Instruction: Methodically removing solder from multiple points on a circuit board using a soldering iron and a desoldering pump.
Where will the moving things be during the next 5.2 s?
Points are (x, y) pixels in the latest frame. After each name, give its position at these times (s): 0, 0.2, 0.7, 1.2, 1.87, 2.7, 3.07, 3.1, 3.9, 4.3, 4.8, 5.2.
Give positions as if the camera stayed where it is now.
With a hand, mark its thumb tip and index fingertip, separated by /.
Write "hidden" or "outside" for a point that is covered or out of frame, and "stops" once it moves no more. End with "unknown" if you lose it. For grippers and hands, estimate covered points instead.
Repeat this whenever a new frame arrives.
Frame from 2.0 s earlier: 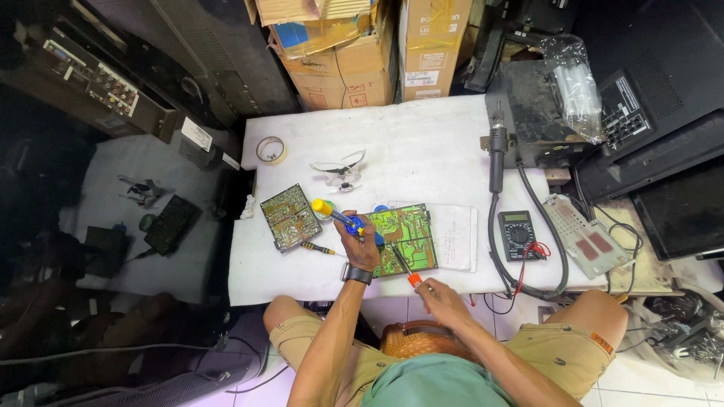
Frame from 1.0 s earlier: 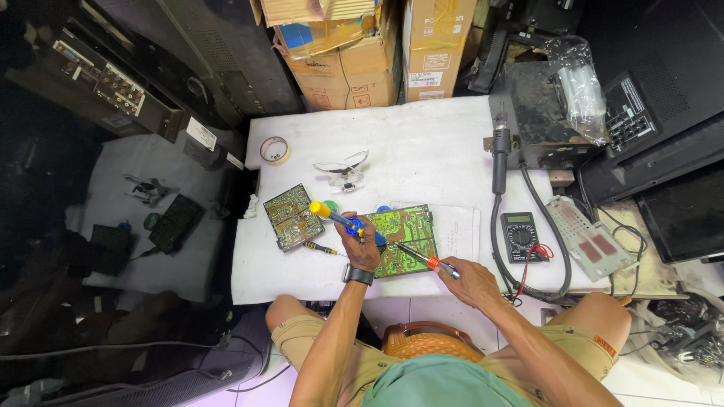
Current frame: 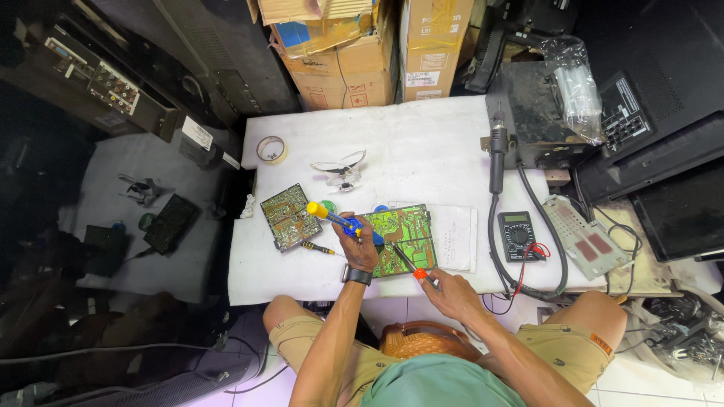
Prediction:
orange-handled soldering iron: (420, 275) (414, 278) (410, 282) (410, 283) (409, 283) (411, 283) (421, 280) (426, 279) (485, 250) (493, 248) (500, 245) (500, 232)
blue and yellow desoldering pump: (351, 227) (349, 226) (349, 227) (350, 226) (350, 228) (357, 223) (380, 237) (388, 240) (399, 283) (437, 301) (451, 307) (453, 291)
left hand: (366, 227)/(354, 215) (366, 227)/(353, 214) (364, 227)/(353, 216) (365, 226)/(354, 215) (363, 227)/(352, 215) (371, 224)/(360, 213) (400, 241)/(394, 230) (405, 246)/(400, 235) (405, 285)/(403, 274) (431, 301)/(441, 290) (481, 305)/(497, 276) (477, 298)/(493, 282)
right hand: (425, 281)/(429, 286) (417, 286)/(421, 295) (410, 288)/(412, 295) (409, 288)/(413, 299) (409, 288)/(413, 299) (411, 287)/(414, 300) (422, 285)/(422, 296) (426, 284)/(427, 297) (491, 261)/(482, 255) (501, 255)/(484, 266) (510, 254)/(489, 271) (509, 242)/(487, 255)

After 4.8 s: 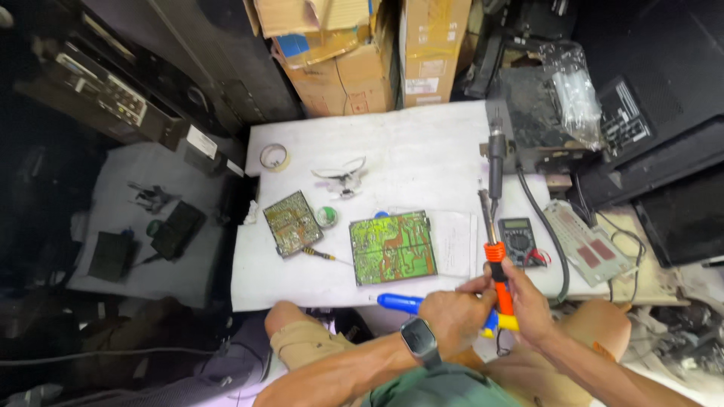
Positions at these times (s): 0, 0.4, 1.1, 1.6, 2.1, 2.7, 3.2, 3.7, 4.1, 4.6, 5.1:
orange-handled soldering iron: (496, 252) (495, 239) (419, 287) stops
blue and yellow desoldering pump: (447, 314) (450, 298) (342, 243) (346, 245) (349, 247) (334, 241) (348, 234) (357, 227) (363, 234) (365, 235) (368, 237)
left hand: (477, 313)/(493, 284) (474, 306)/(489, 290) (358, 240)/(346, 233) (363, 243)/(351, 236) (364, 243)/(351, 233) (351, 233)/(338, 230) (362, 239)/(352, 236) (371, 236)/(361, 229) (378, 241)/(368, 234) stops
right hand: (506, 261)/(485, 278) (504, 249)/(483, 262) (422, 292)/(421, 296) (418, 289)/(418, 298) stops

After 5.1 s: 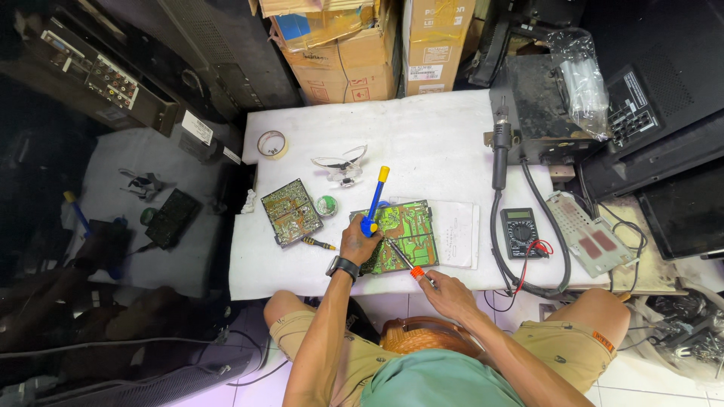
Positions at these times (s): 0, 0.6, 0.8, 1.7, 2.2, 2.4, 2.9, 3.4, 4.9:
orange-handled soldering iron: (417, 274) (415, 275) (415, 273) (407, 281) (406, 280) (407, 280) (441, 273) (485, 254) (510, 235)
blue and yellow desoldering pump: (369, 226) (366, 226) (348, 217) (345, 215) (351, 219) (351, 220) (360, 244) (415, 291) (454, 281)
left hand: (381, 233)/(371, 226) (381, 233)/(369, 226) (362, 222)/(353, 217) (369, 211)/(350, 205) (367, 219)/(356, 209) (366, 221)/(356, 210) (383, 243)/(362, 230) (421, 296)/(417, 284) (476, 283)/(492, 269)
right hand: (420, 277)/(424, 289) (417, 280)/(419, 293) (417, 280)/(419, 293) (410, 286)/(408, 302) (406, 286)/(406, 301) (407, 286)/(407, 301) (446, 279)/(437, 291) (492, 266)/(476, 264) (519, 237)/(496, 257)

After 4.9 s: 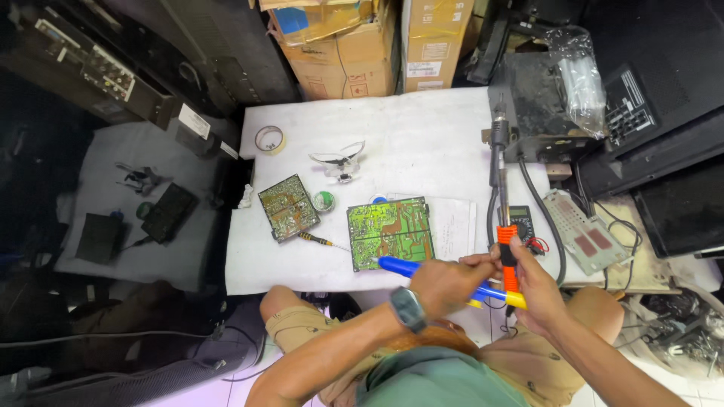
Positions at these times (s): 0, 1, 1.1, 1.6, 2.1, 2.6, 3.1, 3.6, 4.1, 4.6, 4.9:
orange-handled soldering iron: (507, 235) (401, 281) (400, 280) (403, 280) stops
blue and yellow desoldering pump: (450, 282) (345, 231) (345, 231) (350, 234) (328, 222) (347, 212) (355, 213) (362, 224) stops
left hand: (472, 283)/(488, 270) (361, 229)/(347, 221) (361, 229)/(349, 222) (365, 232)/(352, 225) (348, 210)/(334, 210) (364, 220)/(351, 216) (371, 224)/(361, 216) (380, 233)/(366, 226) stops
right hand: (515, 238)/(493, 257) (400, 286)/(396, 301) (398, 285)/(396, 301) (399, 285)/(404, 300) (407, 288)/(414, 302) stops

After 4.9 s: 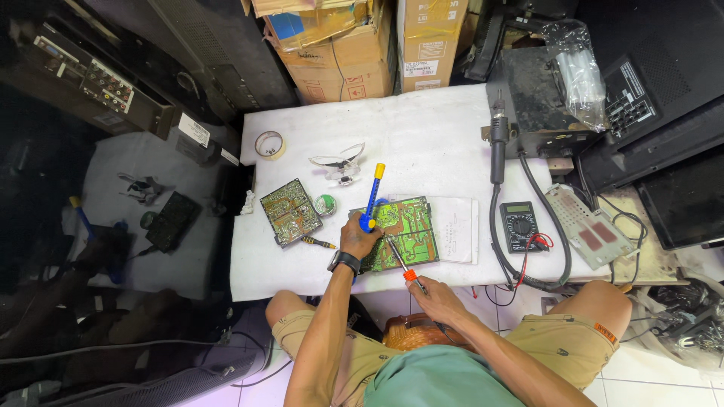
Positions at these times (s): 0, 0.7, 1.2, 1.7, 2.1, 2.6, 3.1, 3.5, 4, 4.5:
orange-handled soldering iron: (409, 276) (409, 276) (408, 275) (409, 277) (438, 277) (488, 248) (519, 258) (514, 267) (520, 249) (577, 226)
blue and yellow desoldering pump: (366, 223) (323, 203) (346, 213) (352, 219) (375, 241) (403, 274) (444, 311) (446, 310) (446, 298) (455, 255)
left hand: (384, 231)/(369, 223) (337, 192)/(329, 192) (360, 211)/(349, 202) (366, 216)/(353, 206) (397, 241)/(381, 225) (407, 277)/(407, 260) (447, 312)/(441, 311) (482, 304)/(483, 297) (481, 289)/(484, 281) (458, 268)/(460, 246)
right hand: (411, 284)/(419, 299) (413, 283)/(418, 297) (411, 283)/(417, 297) (412, 282)/(418, 297) (436, 285)/(438, 304) (486, 257)/(472, 256) (513, 271)/(509, 286) (493, 287)/(485, 288) (491, 262)/(499, 271) (572, 227)/(556, 249)

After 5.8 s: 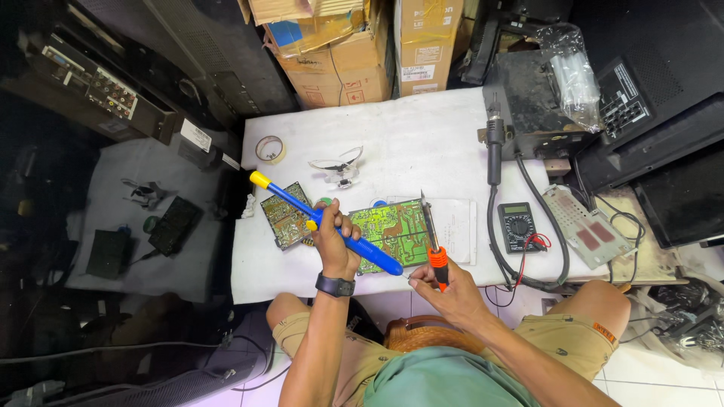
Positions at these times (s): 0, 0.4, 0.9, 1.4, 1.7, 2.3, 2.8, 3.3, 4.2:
orange-handled soldering iron: (438, 258) (437, 257) (435, 253) (430, 275) (417, 281) (412, 278) stops
blue and yellow desoldering pump: (324, 220) (322, 225) (326, 225) (295, 221) (318, 222) (339, 225) (345, 227) (342, 227) (344, 218)
left hand: (337, 202)/(327, 205) (335, 205)/(326, 209) (344, 207)/(331, 209) (305, 201)/(299, 212) (325, 208)/(321, 211) (350, 212)/(342, 215) (360, 215)/(350, 216) stops
right hand: (414, 283)/(418, 276) (415, 280)/(418, 275) (416, 284)/(419, 278) (426, 306)/(431, 303) (421, 287)/(418, 301) (413, 283)/(413, 300) (412, 288)/(410, 300) stops

